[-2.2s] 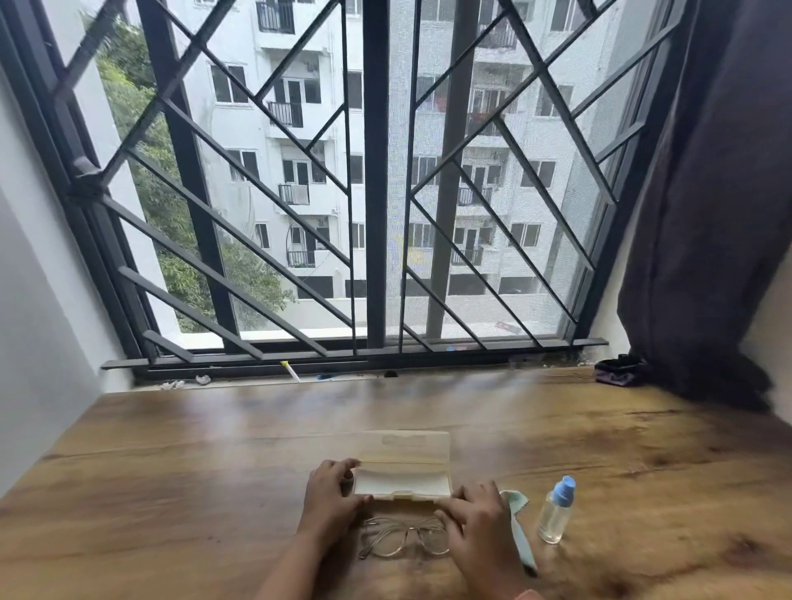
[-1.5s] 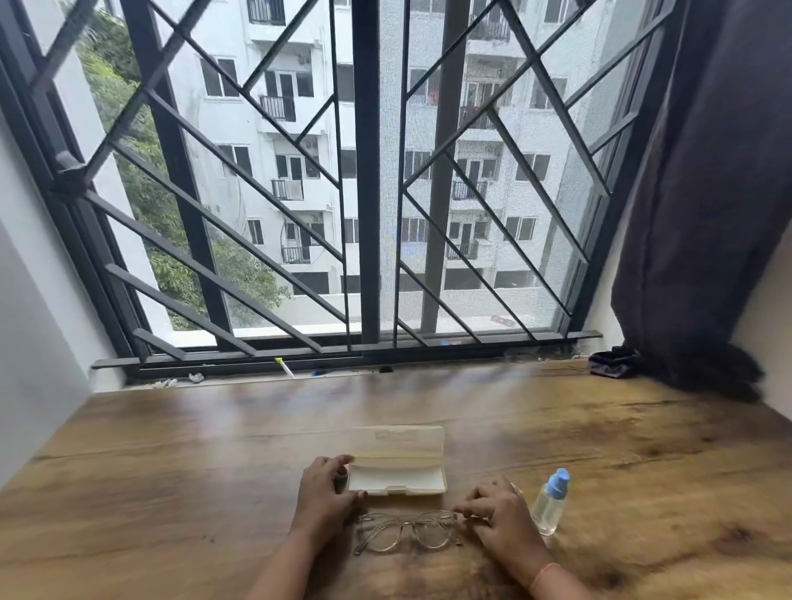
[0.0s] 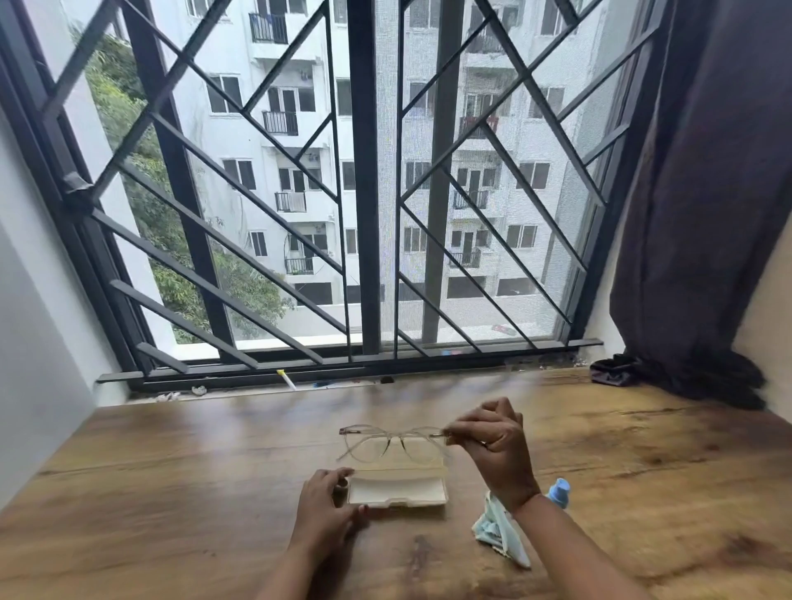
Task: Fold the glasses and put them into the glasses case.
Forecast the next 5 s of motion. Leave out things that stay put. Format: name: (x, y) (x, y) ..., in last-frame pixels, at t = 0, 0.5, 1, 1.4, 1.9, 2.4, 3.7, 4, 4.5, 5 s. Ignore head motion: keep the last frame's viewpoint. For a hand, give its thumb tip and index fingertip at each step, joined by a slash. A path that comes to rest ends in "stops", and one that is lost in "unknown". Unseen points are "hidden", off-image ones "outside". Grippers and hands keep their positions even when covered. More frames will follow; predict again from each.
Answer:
thin-framed glasses: (394, 440) (388, 424) (393, 463) (391, 479) (394, 484) stops
right hand: (444, 428)/(442, 420) (437, 410)/(436, 403) (434, 452)/(433, 427) (431, 466)/(429, 436) (433, 473)/(430, 464) (432, 478)/(429, 471) (442, 454)/(441, 429) (436, 439)/(434, 425) (442, 445)/(438, 431) (443, 461)/(430, 464)

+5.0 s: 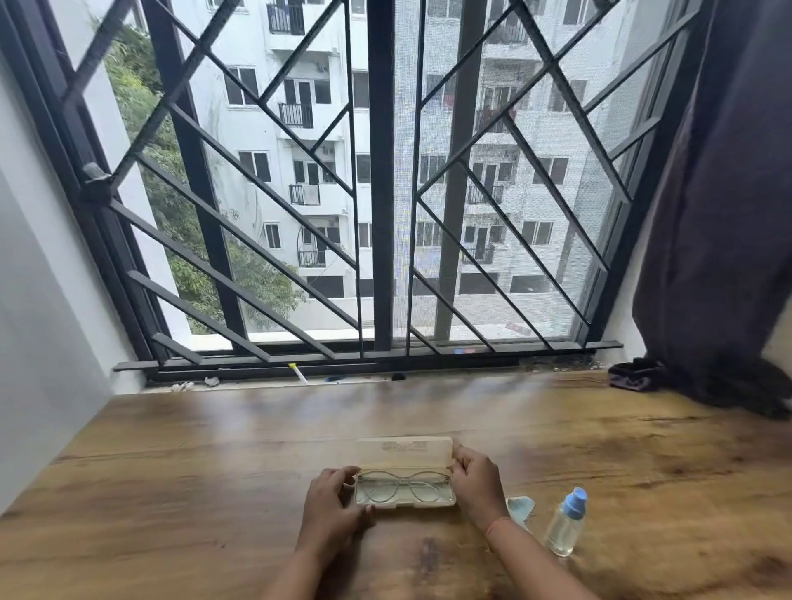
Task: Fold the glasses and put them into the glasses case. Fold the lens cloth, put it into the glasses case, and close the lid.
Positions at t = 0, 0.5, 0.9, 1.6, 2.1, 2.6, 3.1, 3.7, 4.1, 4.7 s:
thin-framed glasses: (405, 486) (370, 478) (305, 493) (277, 495) stops
translucent glasses case: (405, 479) (362, 471) (291, 487) (256, 488) (258, 497) (260, 503) (259, 513) (269, 503) stops
light green lens cloth: (519, 511) (519, 511) (519, 511) (519, 511) (519, 511) (519, 511) (519, 511) (519, 511) (559, 573) (536, 489)
left hand: (372, 511)/(363, 474) (356, 517)/(331, 488) (311, 543)/(266, 531) (302, 545)/(259, 558) (318, 563)/(263, 563) (305, 552)/(255, 559) (291, 541)/(251, 559) (375, 528)/(326, 521) (501, 549)/(483, 514) (453, 452)/(472, 481)
right hand: (454, 462)/(441, 465) (403, 474)/(391, 440) (332, 471)/(312, 447) (316, 464)/(283, 445) (338, 464)/(319, 424) (400, 469)/(383, 418) (492, 486)/(487, 447) (525, 520)/(510, 515) (537, 542)/(519, 525) (492, 467)/(488, 456)

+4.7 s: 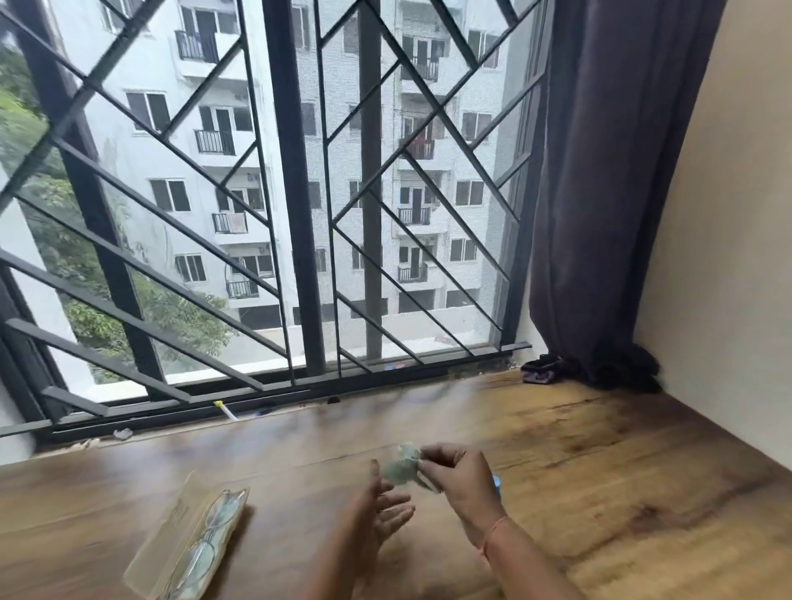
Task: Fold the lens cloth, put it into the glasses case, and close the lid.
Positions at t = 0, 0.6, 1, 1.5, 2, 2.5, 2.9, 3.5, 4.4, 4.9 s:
light green lens cloth: (407, 466) (385, 417) (390, 434) (392, 423) (364, 460) (364, 444) (364, 423) (343, 429) (359, 390) (363, 363)
left hand: (381, 463)/(402, 487) (366, 391)/(369, 395) (377, 387)/(376, 396) (372, 384)/(381, 388) (373, 368)/(384, 370) (382, 364)/(395, 364) (359, 342)/(369, 341) (302, 360)/(308, 364) (319, 389)/(322, 373) (303, 340)/(311, 339)
right hand: (416, 470)/(410, 460) (399, 402)/(388, 405) (400, 400)/(392, 402) (409, 407)/(399, 400) (356, 389)/(360, 387) (379, 413)/(378, 415) (373, 455)/(357, 439) (381, 451)/(372, 422) (408, 378)/(408, 369) (413, 346)/(416, 345)

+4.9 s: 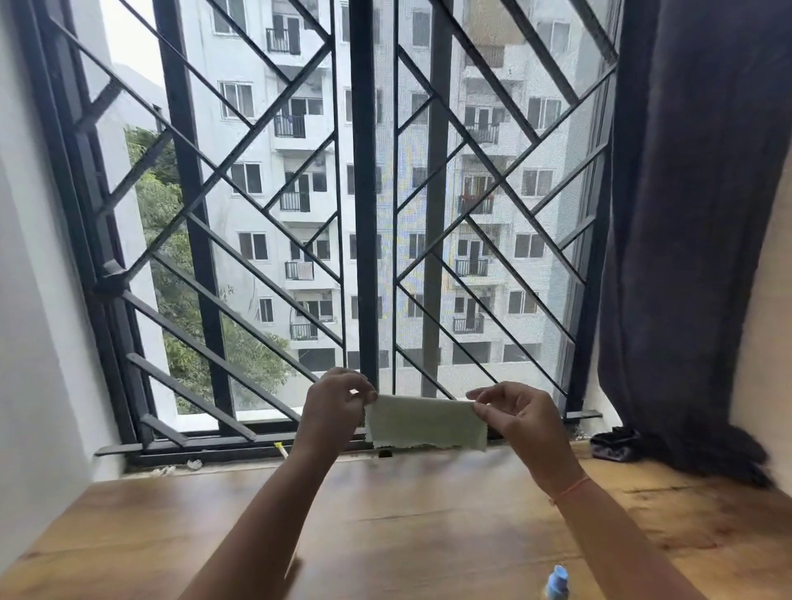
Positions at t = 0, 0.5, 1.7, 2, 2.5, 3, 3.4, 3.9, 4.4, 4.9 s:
light green lens cloth: (426, 423) (435, 410) (414, 427) (430, 454) (430, 420) (432, 404) (434, 392) (444, 373) stops
left hand: (368, 393)/(375, 393) (372, 388)/(376, 393) (411, 378)/(428, 411) (417, 384)/(433, 412) (407, 394)/(434, 428) (410, 397)/(417, 396) (410, 398)/(412, 384) (402, 377)/(417, 371) (415, 383)/(417, 360) (415, 388)/(414, 374)
right hand: (474, 409)/(477, 409) (479, 391)/(490, 382) (416, 413)/(419, 383) (430, 410)/(434, 379) (442, 389)/(443, 370) (450, 372)/(452, 371) (452, 398)/(457, 354) (477, 374)/(464, 334) (459, 374)/(470, 335) (468, 379)/(475, 352)

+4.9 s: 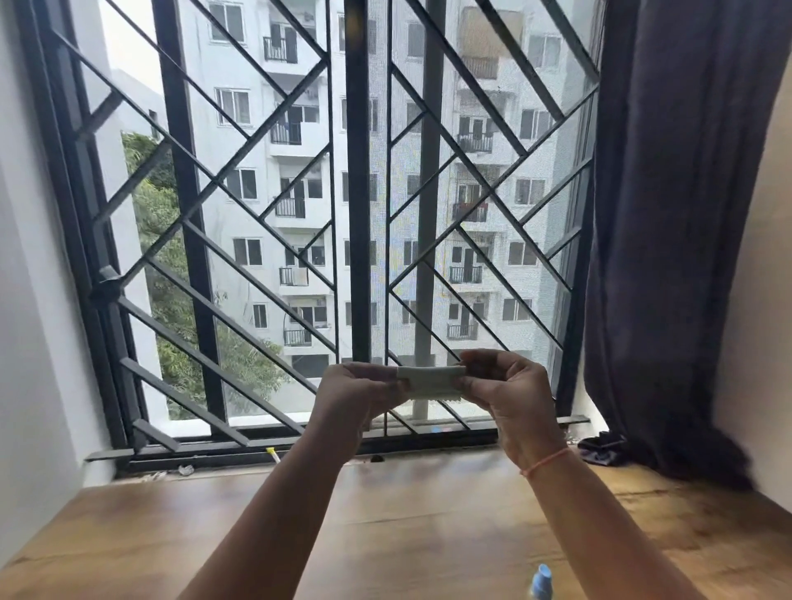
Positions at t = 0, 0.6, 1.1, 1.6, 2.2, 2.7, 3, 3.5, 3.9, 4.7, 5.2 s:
thin-framed glasses: hidden hidden hidden hidden hidden hidden hidden hidden (240, 577) (224, 585) (224, 585)
translucent glasses case: (227, 577) (227, 577) (227, 577) (227, 577) (227, 577) (227, 577) (227, 577) (224, 566) (244, 563) (228, 575) (223, 575)
light green lens cloth: (431, 382) (402, 408) (306, 495) (266, 552) (251, 584) (251, 588) (250, 590) (249, 592) (260, 592) (249, 599) (247, 597)
left hand: (403, 393)/(402, 380) (379, 417)/(375, 410) (284, 522)/(282, 513) (247, 585)/(248, 576) outside outside outside outside outside outside outside
right hand: (453, 384)/(460, 358) (422, 405)/(426, 387) (323, 480)/(318, 467) (280, 534)/(276, 524) (256, 571)/(255, 553) (253, 575)/(255, 561) (252, 573)/(256, 562) (256, 573)/(268, 550) (279, 577)/(294, 563) (254, 585)/(247, 572) outside

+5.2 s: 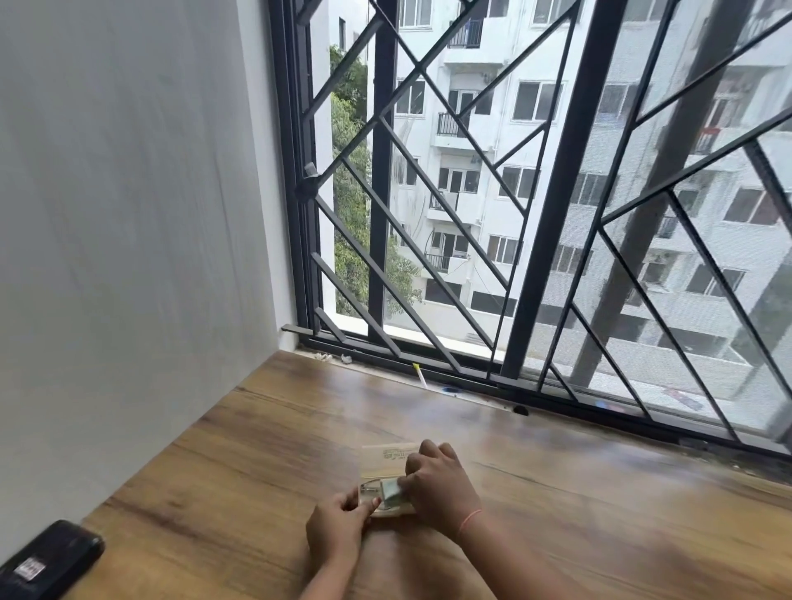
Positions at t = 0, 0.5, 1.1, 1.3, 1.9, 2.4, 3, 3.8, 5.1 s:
translucent glasses case: (392, 484) (391, 484) (392, 485) (402, 486) (406, 490) (404, 502) (431, 509) (499, 535) (495, 534)
left hand: (380, 496)/(367, 486) (380, 500)/(370, 488) (378, 498)/(363, 486) (377, 499)/(362, 487) (371, 510)/(365, 492) (375, 505)/(374, 511) (392, 513)/(397, 510) (460, 512)/(450, 525) (459, 544)/(446, 495)
right hand: (406, 507)/(412, 509) (409, 512)/(413, 500) (407, 503)/(406, 497) (421, 463)/(415, 450) (433, 466)/(424, 453) (443, 506)/(431, 487) (472, 528)/(450, 501) (525, 543)/(545, 536) (528, 520)/(541, 525)

